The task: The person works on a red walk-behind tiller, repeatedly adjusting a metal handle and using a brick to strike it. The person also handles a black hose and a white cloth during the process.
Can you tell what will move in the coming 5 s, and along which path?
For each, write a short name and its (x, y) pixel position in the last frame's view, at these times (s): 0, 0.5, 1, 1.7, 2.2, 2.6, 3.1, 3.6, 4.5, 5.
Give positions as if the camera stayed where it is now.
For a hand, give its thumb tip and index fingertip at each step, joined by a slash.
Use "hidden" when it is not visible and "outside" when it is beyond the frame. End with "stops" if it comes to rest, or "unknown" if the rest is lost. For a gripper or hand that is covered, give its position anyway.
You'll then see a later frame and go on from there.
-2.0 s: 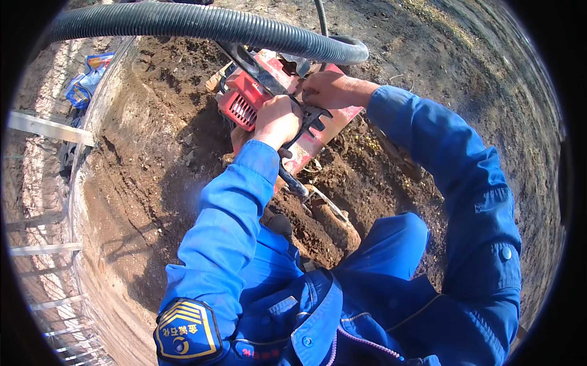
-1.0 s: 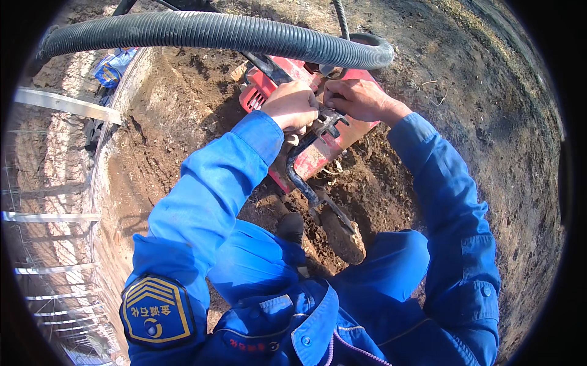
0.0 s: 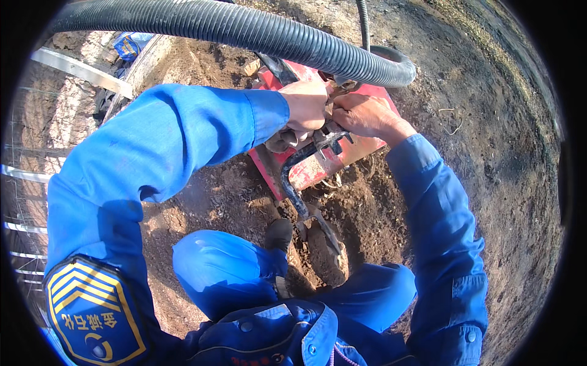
left hand: (314, 119)/(304, 128) (315, 123)/(312, 125) (320, 126)/(314, 121) (323, 122)/(318, 115) (318, 122)/(312, 122) (310, 124)/(305, 134) (313, 124)/(310, 127) (312, 129)/(312, 127) (227, 134)/(236, 120) (238, 143)/(237, 137)
right hand: (333, 112)/(339, 112) (331, 114)/(335, 116) (329, 112)/(330, 114) (331, 113)/(332, 117) (328, 117)/(326, 122) (328, 117)/(322, 122) (329, 116)/(334, 125) (334, 118)/(332, 116) (336, 114)/(348, 124) (344, 116)/(352, 122)

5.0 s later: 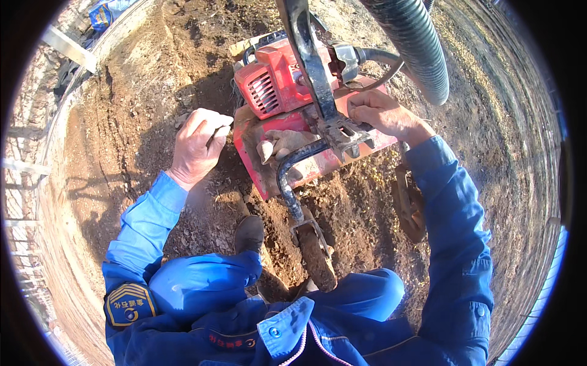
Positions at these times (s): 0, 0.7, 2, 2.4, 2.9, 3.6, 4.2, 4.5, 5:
left hand: (221, 130)/(222, 122) (325, 122)/(319, 124) (317, 119)/(314, 125) (318, 118)/(316, 124) (313, 128)/(310, 131) (315, 122)/(316, 115) (325, 127)/(314, 128) (325, 123)/(314, 126) (324, 125)/(319, 129)
right hand: (352, 116)/(359, 123) (346, 114)/(349, 120) (333, 110)/(340, 121) (333, 112)/(337, 120) (334, 111)/(339, 122) (344, 113)/(337, 111) (344, 115)/(342, 111) (352, 117)/(348, 110) (338, 112)/(335, 111)

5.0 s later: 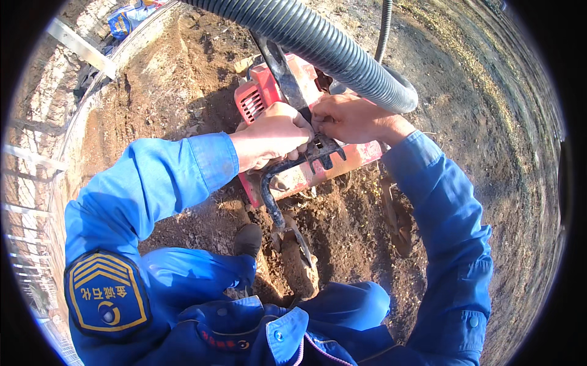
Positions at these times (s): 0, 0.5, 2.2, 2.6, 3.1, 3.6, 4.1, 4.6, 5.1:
left hand: (307, 139)/(304, 142) (312, 133)/(309, 133) (317, 127)/(320, 123) (318, 126)/(318, 123) (321, 125)/(320, 121) (326, 126)/(324, 116) (319, 131)/(313, 122) (323, 123)/(317, 115) (328, 117)/(329, 106)
right hand: (321, 126)/(320, 125) (332, 122)/(327, 123) (340, 118)/(339, 117) (337, 120)/(330, 118) (339, 118)/(328, 114) (351, 112)/(345, 110) (339, 131)/(336, 126) (341, 129)/(341, 127) (352, 128)/(356, 130)

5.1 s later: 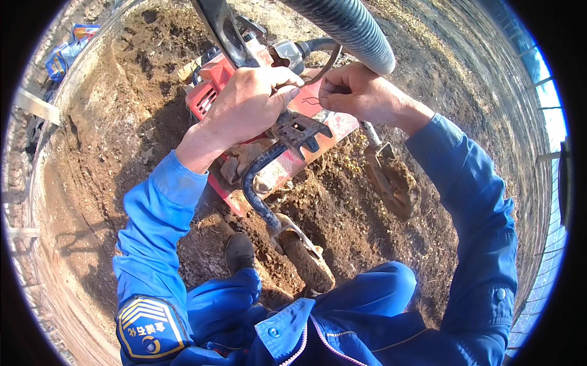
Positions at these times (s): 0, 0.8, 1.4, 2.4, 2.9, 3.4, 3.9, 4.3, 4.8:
U-shaped metal bar with two muddy wheels: (274, 152) (268, 138) (262, 138) (328, 155) (364, 208) (340, 226) (340, 239) (342, 246) (352, 250)
left hand: (300, 98)/(297, 87) (208, 166)/(214, 155) (250, 170)/(240, 173) (292, 181)/(290, 197) (330, 217)/(316, 232) (325, 232)/(309, 244) (326, 246)/(308, 251) (329, 256)/(315, 264) (336, 255)/(328, 268)
right hand: (325, 105)/(330, 107) (319, 104)/(308, 107) (313, 99)/(304, 105) (388, 134)/(383, 125) (412, 207)/(414, 189) (361, 242)/(377, 213) (360, 250)/(369, 227) (360, 251)/(368, 226) (379, 261)/(382, 261)

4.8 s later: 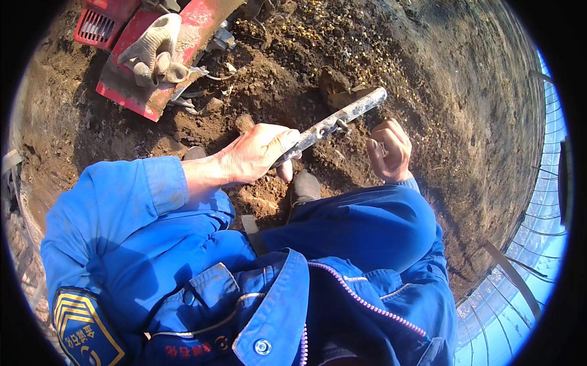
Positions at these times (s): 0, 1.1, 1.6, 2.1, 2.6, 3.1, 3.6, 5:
U-shaped metal bar with two muddy wheels: (327, 127) (379, 82) (302, 72) (282, 63) (207, 4) (181, 2) outside outside
left hand: (299, 134)/(297, 158) (304, 81)/(324, 30) (276, 91)/(261, 96) (244, 100)/(236, 102) (151, 74)/(177, 81) (124, 71)/(147, 86) (122, 66)/(144, 84) (132, 61)/(143, 73)
right hand: (368, 138)/(373, 137) (424, 145)/(411, 109) (348, 67)/(347, 51) (347, 33)/(343, 42) outside outside outside outside

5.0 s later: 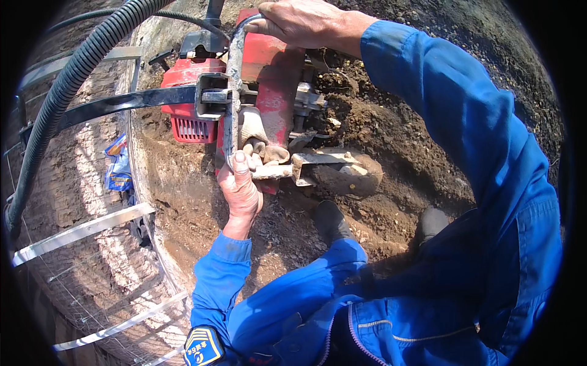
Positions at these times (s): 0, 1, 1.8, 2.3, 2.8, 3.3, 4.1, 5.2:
U-shaped metal bar with two muddy wheels: (234, 89) (245, 91) (241, 91) (237, 93) (242, 93) (262, 91) (286, 85) (244, 90)
left hand: (235, 153)/(249, 159) (238, 149)/(243, 143) (244, 156)/(242, 158) (238, 156)/(242, 151) (223, 140)/(247, 144) (249, 145)/(271, 132) (270, 133)/(284, 134) (230, 135)/(249, 138)
right hand: (247, 30)/(264, 23) (270, 29)/(287, 24) (261, 38)/(277, 30) (256, 37)/(273, 29) (259, 33)/(276, 27) (281, 32)/(288, 27) (314, 11)/(324, 9) (268, 35)/(284, 27)

